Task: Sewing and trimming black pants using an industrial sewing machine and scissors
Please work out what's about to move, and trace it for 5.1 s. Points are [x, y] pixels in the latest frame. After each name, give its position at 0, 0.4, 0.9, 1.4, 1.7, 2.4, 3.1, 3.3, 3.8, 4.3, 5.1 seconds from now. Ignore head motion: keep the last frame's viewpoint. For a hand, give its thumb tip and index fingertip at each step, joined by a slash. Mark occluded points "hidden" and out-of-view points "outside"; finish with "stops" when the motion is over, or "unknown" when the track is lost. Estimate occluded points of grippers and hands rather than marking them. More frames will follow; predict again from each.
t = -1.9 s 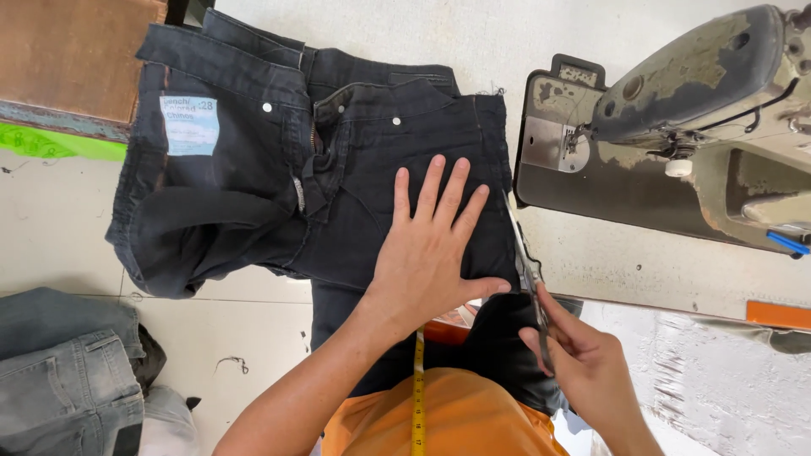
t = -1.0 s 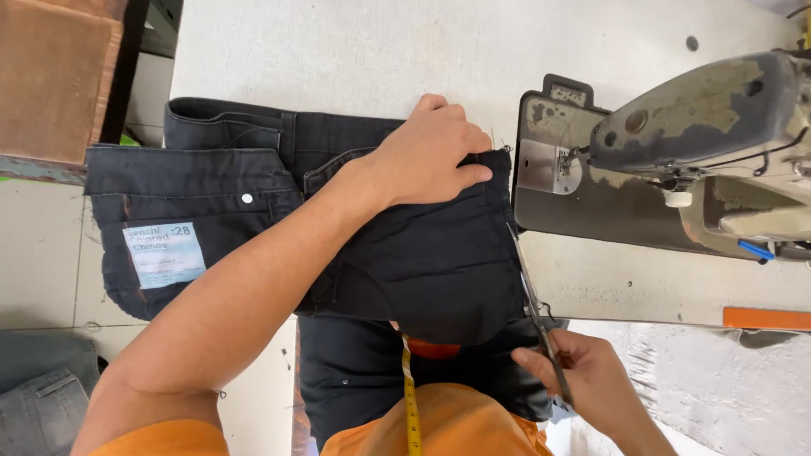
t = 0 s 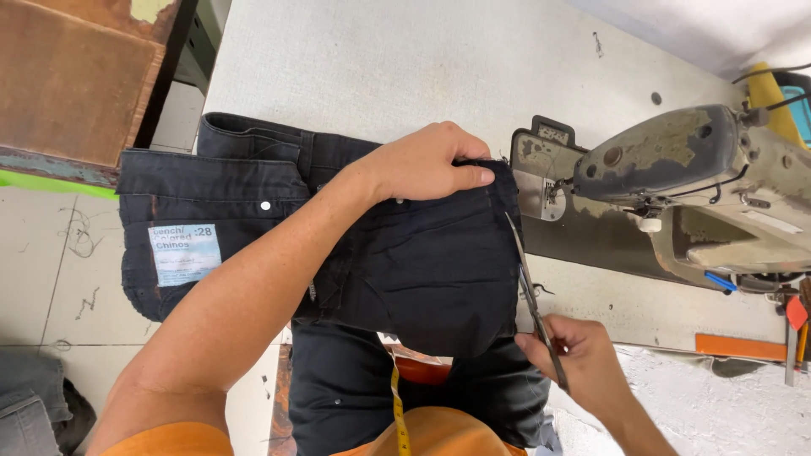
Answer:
black pants: [332, 234] [333, 233] [337, 234] [334, 234] [339, 236] [354, 242] [357, 245] [366, 257] [427, 342] [430, 410] [468, 385]
large metal scissors: [528, 291] [526, 275] [524, 259] [518, 245] [516, 238] [564, 358] [569, 305] [622, 286] [640, 278] stops
left hand: [490, 176]/[450, 175] [485, 175]/[445, 171] [485, 173]/[443, 168] [489, 175]/[447, 177] [480, 176]/[477, 187] [491, 154]/[485, 166] [492, 211]/[472, 188] [482, 197]/[473, 196] [479, 212]/[506, 214] [364, 283]/[468, 300] [355, 252]/[310, 213]
right hand: [516, 338]/[559, 361] [505, 328]/[545, 344] [508, 309]/[557, 327] [504, 291]/[552, 314] [503, 282]/[533, 308] [605, 420]/[563, 446] [564, 337]/[572, 365] [619, 336]/[626, 363] [477, 432]/[473, 393] outside [462, 352]/[479, 300]

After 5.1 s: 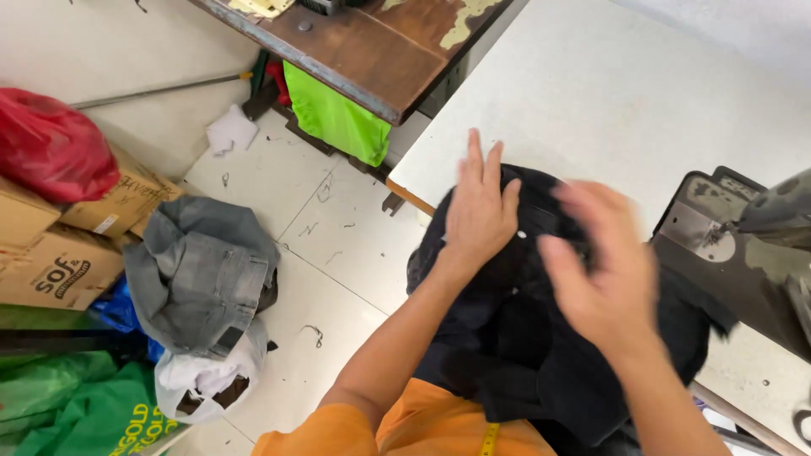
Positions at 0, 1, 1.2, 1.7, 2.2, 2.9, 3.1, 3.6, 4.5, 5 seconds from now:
black pants: [551, 323] [417, 131] [262, 93] [575, 223] [635, 209] [643, 192] [637, 190] [626, 213] [632, 233] [640, 232]
left hand: [507, 182]/[492, 142] [300, 195]/[303, 192] [57, 178]/[65, 141] unknown

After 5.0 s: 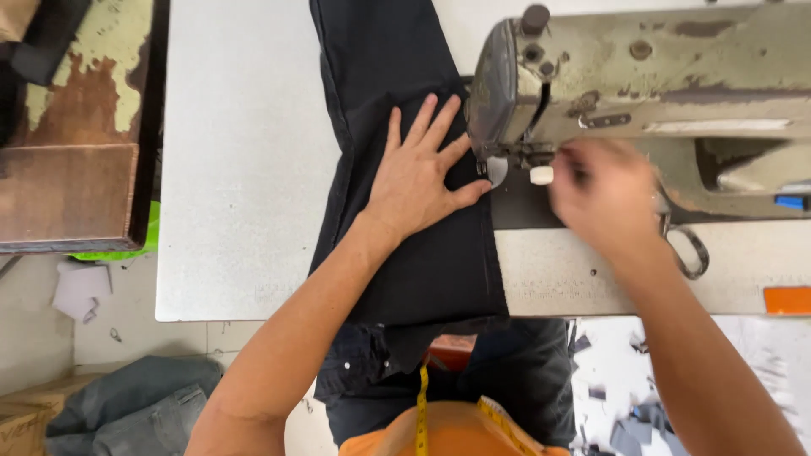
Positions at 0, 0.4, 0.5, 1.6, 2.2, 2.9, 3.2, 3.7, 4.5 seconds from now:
black pants: [412, 203] [392, 238] [369, 241] [347, 247] [340, 220] [339, 217] [338, 220] [336, 216] [341, 263]
left hand: [489, 188]/[474, 135] [431, 207]/[416, 155] [210, 345]/[234, 327] [250, 143]/[260, 124] [335, 217]/[325, 220] [301, 235]/[315, 243] [312, 221]/[315, 228] [276, 207]/[277, 217] [419, 334]/[395, 368]

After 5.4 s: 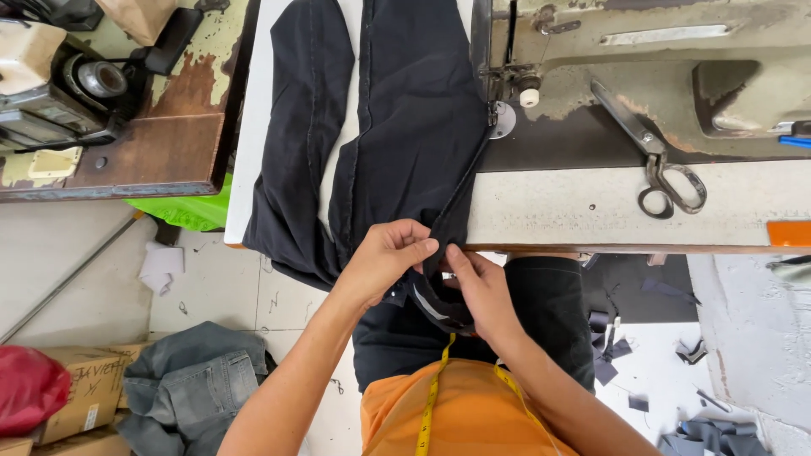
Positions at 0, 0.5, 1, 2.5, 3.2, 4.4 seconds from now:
black pants: [374, 171] [373, 164] [377, 163] [378, 138] [384, 150] [365, 141]
left hand: [433, 244]/[437, 241] [435, 236]/[431, 238] [435, 228]/[431, 238] [470, 189]/[477, 154] [467, 133]/[481, 98] [475, 144]/[478, 136]
right hand: [446, 242]/[436, 256] [432, 258]/[427, 267] [450, 238]/[444, 250] [483, 220]/[487, 190] [481, 171]/[492, 137] [484, 185]/[502, 174]

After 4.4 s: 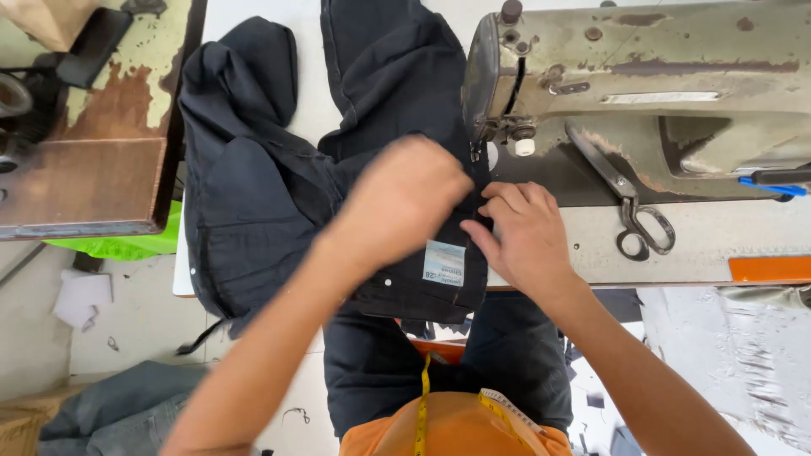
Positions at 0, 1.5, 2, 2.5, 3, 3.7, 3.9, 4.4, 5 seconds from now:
black pants: [342, 184] [345, 206] [347, 203] [343, 194] [324, 181] [339, 186] [341, 180] [336, 165] [336, 177]
left hand: [466, 193]/[468, 184] [438, 290]/[457, 290] [478, 275]/[471, 281] [459, 272]/[468, 276] [403, 167]/[437, 157] [459, 229]/[463, 209] [459, 215]/[463, 195] [460, 184]/[463, 162] [467, 239]/[464, 236]
right hand: [468, 225]/[485, 214] [491, 280]/[475, 268] [493, 280]/[482, 274] [493, 232]/[480, 203] [476, 180]/[476, 180] [493, 244]/[478, 232] [493, 232]/[478, 219] [489, 197]/[478, 186] [487, 224]/[487, 225]

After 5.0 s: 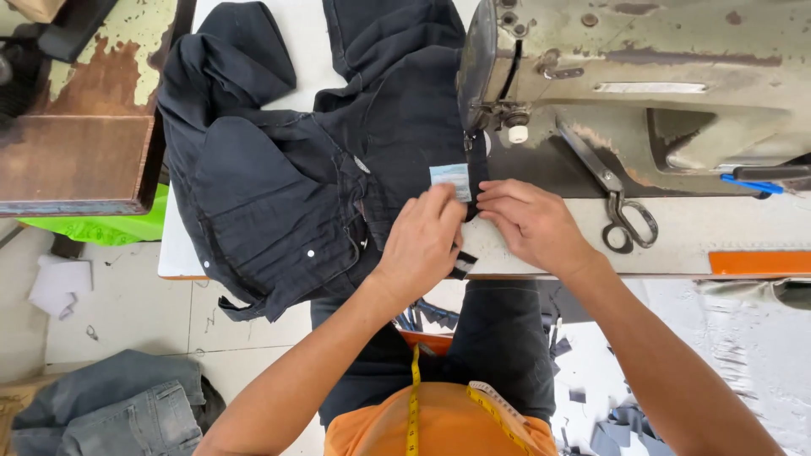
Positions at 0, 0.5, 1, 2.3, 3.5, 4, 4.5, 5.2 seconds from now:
black pants: [329, 158] [333, 150] [326, 145] [317, 137] [312, 106] [321, 93] [317, 113] [259, 170]
large metal scissors: [610, 182] [610, 182] [610, 182] [610, 182] [610, 182] [610, 182] [610, 182] [479, 232]
left hand: [459, 226]/[456, 222] [447, 243]/[468, 213] [448, 223]/[469, 194] [450, 206]/[459, 174] [445, 175]/[457, 142] [464, 73]/[460, 58] [429, 80]/[411, 74] [312, 139]/[307, 145]
right hand: [480, 211]/[479, 212] [479, 219]/[478, 213] [481, 205]/[477, 197] [489, 187]/[478, 172] [701, 184]/[706, 173] unknown

